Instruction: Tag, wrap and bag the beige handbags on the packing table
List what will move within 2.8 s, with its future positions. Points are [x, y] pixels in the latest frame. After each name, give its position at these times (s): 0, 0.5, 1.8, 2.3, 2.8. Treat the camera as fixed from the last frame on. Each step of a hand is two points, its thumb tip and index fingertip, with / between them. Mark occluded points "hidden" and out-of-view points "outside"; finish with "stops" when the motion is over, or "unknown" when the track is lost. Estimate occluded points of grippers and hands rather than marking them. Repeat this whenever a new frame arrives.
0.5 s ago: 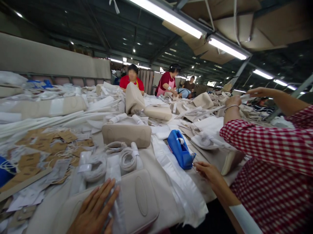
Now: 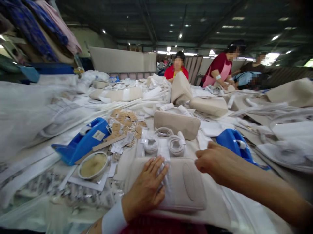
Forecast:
beige handbag with wrapped handles: [165, 179] [165, 179] [162, 179] [166, 179] [168, 185]
piece of clear tape: [195, 160] [160, 152] hidden hidden hidden
left hand: [159, 186]/[170, 167] [159, 186]/[169, 166] [155, 181]/[167, 166] [142, 160]/[138, 149] [160, 154]/[167, 142]
right hand: [210, 164]/[207, 173] [164, 149]/[164, 155] [186, 152]/[188, 144] [190, 159]/[189, 155] [197, 190]/[195, 173]

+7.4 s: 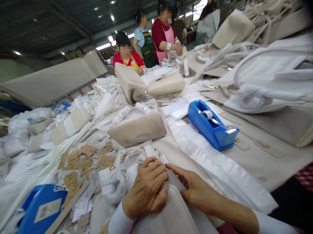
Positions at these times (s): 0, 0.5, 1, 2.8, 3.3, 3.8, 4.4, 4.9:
beige handbag with wrapped handles: [154, 211] [154, 227] outside [143, 208] outside outside outside outside
white foam strip: [177, 182] [196, 214] [207, 229] hidden hidden hidden hidden hidden
left hand: [166, 185]/[168, 186] [171, 187]/[171, 186] [172, 193]/[170, 190] [176, 182]/[169, 184] [192, 195]/[192, 190] unknown
right hand: [179, 194]/[164, 165] [209, 207]/[187, 190] outside/[197, 233] unknown

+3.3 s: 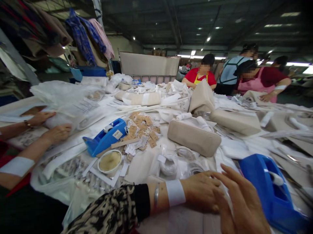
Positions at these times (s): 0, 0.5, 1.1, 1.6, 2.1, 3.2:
beige handbag with wrapped handles: [179, 215] [144, 207] [149, 198] [144, 189] [146, 185] [150, 191]
right hand: [214, 195]/[210, 180] [149, 167]/[143, 168] [138, 181]/[143, 188] [140, 177]/[142, 186] [140, 176]/[142, 185] [141, 173]/[145, 182]

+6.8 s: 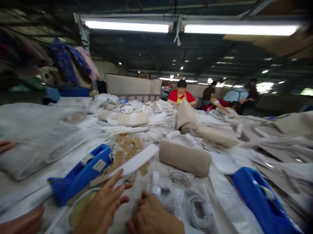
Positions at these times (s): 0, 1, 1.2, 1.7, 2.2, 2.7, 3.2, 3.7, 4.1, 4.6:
beige handbag with wrapped handles: [164, 224] outside outside outside outside outside outside outside outside outside
white foam strip: [133, 163] [127, 176] [119, 185] outside outside outside outside [128, 228] [130, 230] [129, 222]
left hand: [124, 190]/[120, 174] [121, 184]/[125, 177] [113, 196]/[117, 187] outside/[128, 217] [141, 231]/[146, 203] outside outside outside outside outside
right hand: [128, 227]/[136, 220] [129, 222]/outside [135, 217]/outside [142, 214]/[140, 232] [138, 217]/[141, 233] [132, 221]/outside [134, 222]/outside [138, 213]/[130, 219] [134, 222]/[130, 228] [131, 231]/outside

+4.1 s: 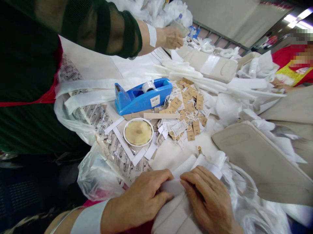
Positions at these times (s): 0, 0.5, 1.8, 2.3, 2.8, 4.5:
beige handbag with wrapped handles: [192, 218] [192, 217] outside outside outside outside
white foam strip: [177, 181] [178, 175] [169, 172] [176, 182] [181, 184] [177, 192]
left hand: [172, 196]/[173, 192] [174, 217]/[183, 200] [165, 233]/[175, 213] [171, 192]/[173, 166] [189, 197]/[190, 164] [186, 177]/[200, 183]
right hand: [186, 181]/[182, 184] [181, 186]/[186, 201] [175, 184]/[177, 197] [187, 196]/[190, 214] [189, 197]/[192, 215] [190, 182]/[179, 178]

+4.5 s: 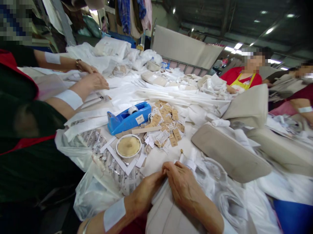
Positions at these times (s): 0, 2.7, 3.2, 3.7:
beige handbag with wrapped handles: [181, 215] [220, 133] [184, 80] [179, 85]
left hand: [166, 171]/[180, 176] [201, 112]/[186, 105] [182, 62]/[177, 63] [177, 75]/[172, 75]
right hand: [171, 175]/[162, 173] [256, 131]/[248, 123] [202, 72]/[201, 74] [195, 77]/[196, 77]

